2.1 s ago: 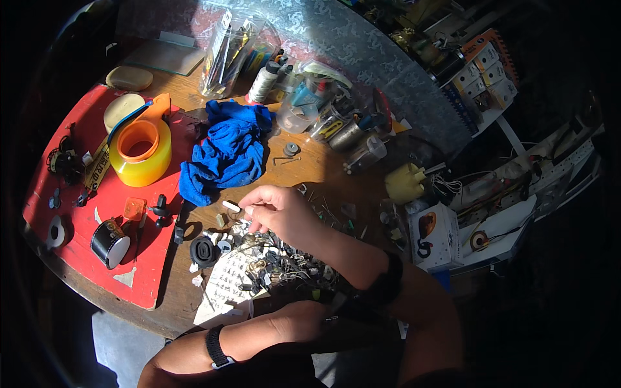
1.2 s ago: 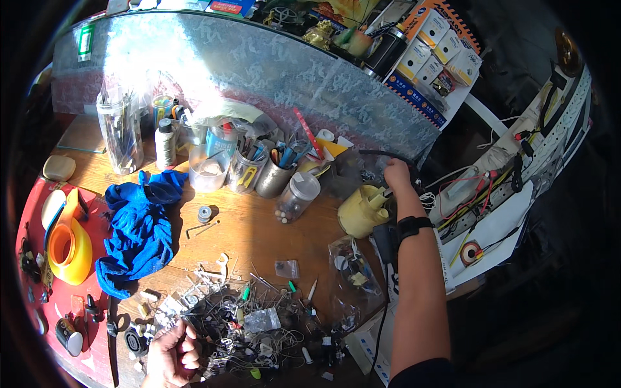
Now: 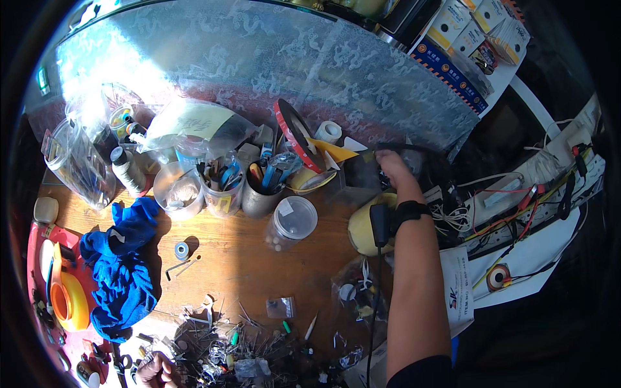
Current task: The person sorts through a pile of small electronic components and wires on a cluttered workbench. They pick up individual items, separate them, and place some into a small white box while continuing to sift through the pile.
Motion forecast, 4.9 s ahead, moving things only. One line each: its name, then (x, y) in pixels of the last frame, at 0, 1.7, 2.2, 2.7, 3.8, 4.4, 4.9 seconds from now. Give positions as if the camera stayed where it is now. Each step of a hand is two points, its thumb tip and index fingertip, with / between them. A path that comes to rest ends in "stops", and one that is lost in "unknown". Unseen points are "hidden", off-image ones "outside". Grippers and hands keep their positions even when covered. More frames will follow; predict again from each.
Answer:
bunch of slim metal pieces: hidden hidden hidden hidden (148, 338) (152, 344) (183, 386)
left hand: (153, 350)/(159, 362) (154, 343)/(159, 356) (146, 339)/(151, 353) (147, 338)/(153, 354) (148, 331)/(156, 353) (156, 339)/(160, 364) (173, 357)/(178, 379)
right hand: (374, 155)/(372, 154) (402, 167)/(398, 165) (395, 185)/(396, 177) (402, 167)/(400, 159) (397, 175)/(396, 170) (301, 304)/(292, 296) outside

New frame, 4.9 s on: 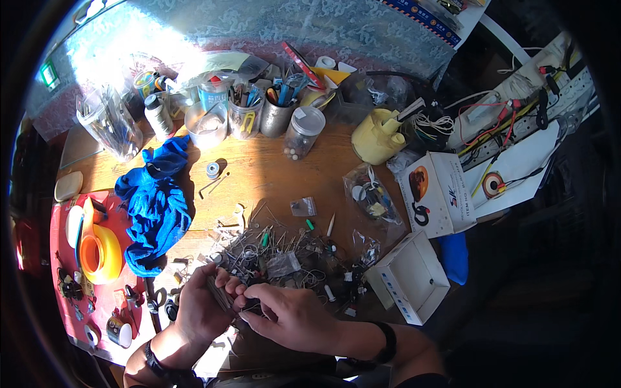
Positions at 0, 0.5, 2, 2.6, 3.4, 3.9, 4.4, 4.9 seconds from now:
small clear plastic bag of parts: (282, 264) (282, 264) (282, 264) (282, 264) (282, 264) (282, 264) (291, 272) (258, 309)
bunch of slim metal pieces: (219, 294) (234, 341) hidden (267, 351) (222, 312) (211, 301) (219, 301) (225, 306)
left hand: (210, 264)/(215, 284) (223, 324)/(238, 334) (244, 318)/(256, 327) (263, 341)/(275, 342) (228, 312)/(235, 318) (206, 299)/(212, 304) (223, 304)/(232, 303) (243, 312)/(242, 310)
right hand: (251, 315)/(247, 291) (244, 353)/(250, 346) (263, 351)/(264, 336) (266, 357)/(260, 335) (311, 253)/(311, 241) (312, 196)/(319, 190) (302, 271)/(298, 266) (279, 305)/(273, 298)

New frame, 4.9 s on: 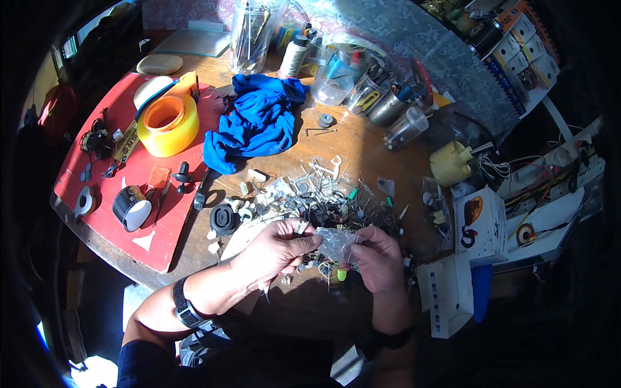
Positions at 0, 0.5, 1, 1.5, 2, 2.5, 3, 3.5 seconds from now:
small clear plastic bag of parts: (336, 244) (328, 244) (326, 247) (324, 249) (322, 248) (321, 248) (324, 249) (326, 252)
bunch of slim metal pieces: (300, 229) (310, 243) (308, 245) (312, 251) (312, 249) (310, 250) (310, 251) (309, 235)
left hand: (319, 242)/(317, 241) (331, 263)/(324, 252) (322, 256)/(320, 252) (318, 262)/(315, 254) (320, 261)/(314, 255) (320, 261)/(315, 256) (324, 261)/(318, 257) (317, 244)/(322, 250)
right hand: (357, 249)/(354, 240) (336, 247)/(334, 239) (329, 256)/(329, 248) (327, 258)/(328, 254) (326, 259)/(327, 253) (326, 259)/(327, 254) (327, 260)/(328, 257) (335, 257)/(334, 253)

